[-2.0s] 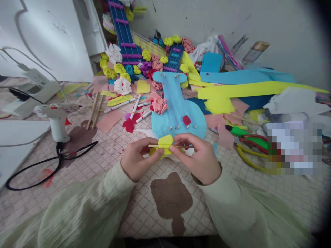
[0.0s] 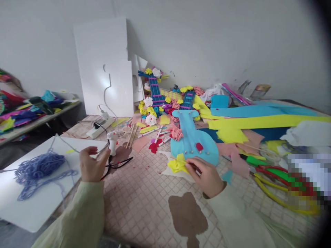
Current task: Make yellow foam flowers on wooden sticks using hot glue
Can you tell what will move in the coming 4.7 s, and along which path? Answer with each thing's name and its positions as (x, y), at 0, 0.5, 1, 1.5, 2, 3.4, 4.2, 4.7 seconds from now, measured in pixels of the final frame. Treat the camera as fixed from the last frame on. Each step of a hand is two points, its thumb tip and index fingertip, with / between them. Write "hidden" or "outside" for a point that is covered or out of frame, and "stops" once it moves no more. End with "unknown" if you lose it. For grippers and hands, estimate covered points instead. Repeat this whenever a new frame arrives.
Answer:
white hot glue gun: (112, 141) (107, 138) (144, 188) (167, 197) (168, 197) (165, 195) stops
left hand: (109, 150)/(98, 148) (116, 147)/(114, 148) (150, 193)/(153, 185) (153, 198)/(159, 191) (154, 197)/(158, 194) (154, 194)/(156, 193) stops

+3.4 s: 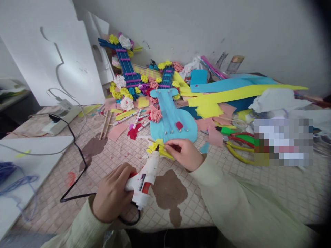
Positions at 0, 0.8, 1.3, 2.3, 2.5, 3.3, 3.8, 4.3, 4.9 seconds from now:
yellow paper flower: (160, 148) (160, 148) (159, 148) (159, 149) (159, 148) (155, 151) (157, 149) (155, 153) (154, 152)
white hot glue gun: (145, 179) (144, 178) (144, 178) (81, 142) (77, 135) (78, 140) stops
left hand: (132, 182)/(135, 179) (131, 182)/(134, 179) (132, 182)/(134, 179) (94, 149)/(94, 149) (89, 141)/(85, 149) (159, 162)/(154, 143) (161, 156)/(159, 145) (157, 159)/(155, 151) (158, 159)/(155, 152)

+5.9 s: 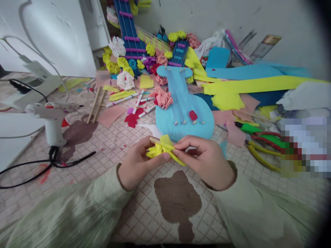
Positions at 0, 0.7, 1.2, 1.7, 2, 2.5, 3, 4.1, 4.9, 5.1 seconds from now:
yellow paper flower: (163, 147) (163, 146) (163, 147) (163, 147) (162, 145) (152, 137) (153, 137) (170, 155) (166, 149) (165, 146)
thin wooden stick: (159, 141) (158, 141) (157, 144) (158, 145) (156, 145) (168, 141) (170, 141) (190, 140) (177, 153) (173, 156)
left hand: (171, 156)/(166, 150) (170, 156)/(167, 149) (170, 158)/(165, 151) (171, 160)/(166, 149) (167, 150)/(161, 151) (154, 139)/(152, 137) (161, 145)/(156, 139) (177, 170)/(171, 156) (169, 154)/(169, 155) (168, 151)/(168, 150)
right hand: (175, 151)/(175, 153) (180, 149)/(174, 147) (179, 151)/(173, 150) (178, 153)/(174, 155) (176, 152)/(171, 156) (182, 146)/(177, 147) (185, 145)/(182, 155) (179, 155)/(187, 159) (181, 157)/(181, 152) (188, 155)/(177, 151)

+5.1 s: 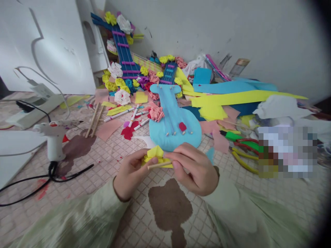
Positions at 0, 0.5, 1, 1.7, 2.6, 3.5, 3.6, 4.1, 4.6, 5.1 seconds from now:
yellow paper flower: (156, 156) (160, 165) (160, 169) (162, 174) (162, 172) (163, 171) (163, 170) (159, 166) (160, 166) (158, 165)
thin wooden stick: (162, 165) (158, 157) (157, 158) (160, 163) (159, 161) (157, 161) (158, 160) stops
left hand: (158, 161)/(159, 160) (158, 163)/(163, 157) (161, 164)/(164, 160) (160, 173)/(166, 173) (159, 167)/(166, 166) (158, 166)/(165, 161) (158, 166)/(165, 160) (162, 171)/(162, 165) (157, 163)/(164, 161) (161, 169)/(164, 163)
right hand: (175, 164)/(166, 160) (170, 161)/(160, 154) (172, 163)/(157, 158) (166, 164)/(161, 164) (167, 162)/(163, 163) (166, 161)/(161, 156) (166, 161)/(161, 157) (169, 159)/(164, 160) (167, 162)/(164, 159) (168, 159)/(163, 160)

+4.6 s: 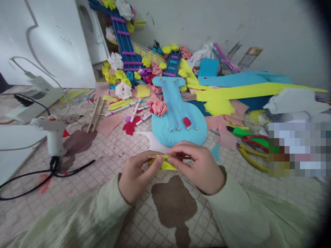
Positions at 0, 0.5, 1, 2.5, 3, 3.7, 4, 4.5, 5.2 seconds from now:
yellow paper flower: (163, 163) (161, 161) (160, 159) (168, 152) (168, 152) (172, 151) stops
white hot glue gun: (53, 131) (53, 131) (53, 131) (29, 130) (103, 220) (153, 195) (153, 194) (158, 194) (161, 196)
left hand: (161, 160)/(168, 157) (165, 166)/(168, 159) (163, 160)/(166, 159) (61, 129)/(60, 146) (112, 201)/(121, 178) (140, 192)/(141, 182) (139, 191)/(142, 182) (141, 192)/(145, 182) (144, 194)/(148, 185)
right hand: (171, 159)/(168, 156) (173, 155)/(167, 156) (171, 155)/(166, 155) (178, 148)/(174, 151) stops

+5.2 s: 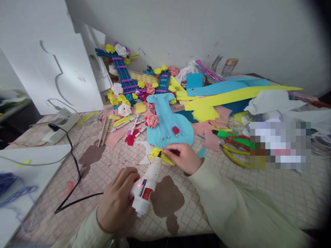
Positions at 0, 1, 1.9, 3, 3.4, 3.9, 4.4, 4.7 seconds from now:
white hot glue gun: (146, 185) (146, 184) (142, 184) (141, 184) (134, 188) (67, 146) (67, 151) (67, 151)
left hand: (139, 188)/(142, 182) (140, 187)/(142, 183) (137, 187)/(139, 183) (136, 189)/(138, 184) (132, 190)/(134, 182) (83, 147)/(81, 156) unknown

